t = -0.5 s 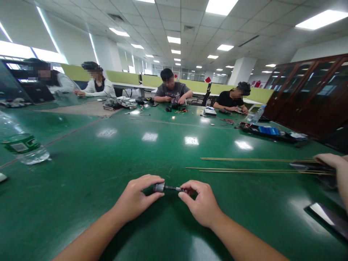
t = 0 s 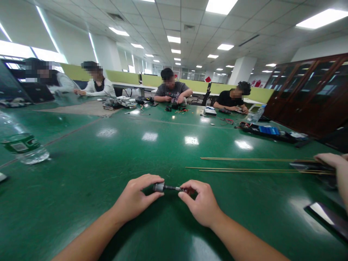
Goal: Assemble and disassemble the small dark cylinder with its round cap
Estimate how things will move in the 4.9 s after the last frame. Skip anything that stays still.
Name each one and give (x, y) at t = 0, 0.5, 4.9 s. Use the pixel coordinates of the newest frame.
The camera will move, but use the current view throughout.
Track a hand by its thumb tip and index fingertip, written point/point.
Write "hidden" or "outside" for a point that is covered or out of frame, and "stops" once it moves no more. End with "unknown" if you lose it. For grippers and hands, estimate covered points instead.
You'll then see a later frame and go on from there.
small dark cylinder: (184, 190) (184, 190) (185, 208)
right hand: (182, 193)/(181, 192) (182, 193)/(181, 192) (173, 212)/(168, 211)

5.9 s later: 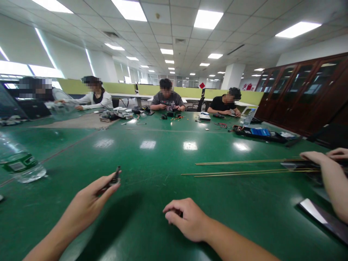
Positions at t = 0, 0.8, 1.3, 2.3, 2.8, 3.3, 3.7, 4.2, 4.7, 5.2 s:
round grey cap with black stem: (113, 181) (162, 196) (163, 197) (164, 200) stops
small dark cylinder: (178, 213) (180, 199) stops
left hand: (127, 184)/(129, 171) (164, 201)/(168, 190) (166, 204)/(169, 191) stops
right hand: (168, 214)/(163, 214) (173, 205)/(172, 190) (173, 205)/(171, 193) (172, 203)/(170, 202) stops

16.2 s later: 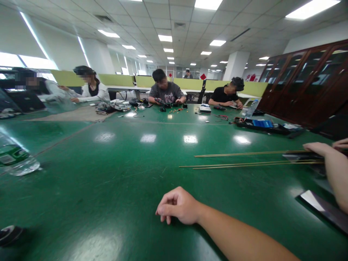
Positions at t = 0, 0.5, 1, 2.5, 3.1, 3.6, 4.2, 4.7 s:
round grey cap with black stem: (10, 235) hidden hidden (157, 190) stops
right hand: (158, 211)/(158, 215) (157, 217)/(155, 216) (166, 191)/(164, 190) (165, 194)/(163, 189) (165, 192)/(162, 193) stops

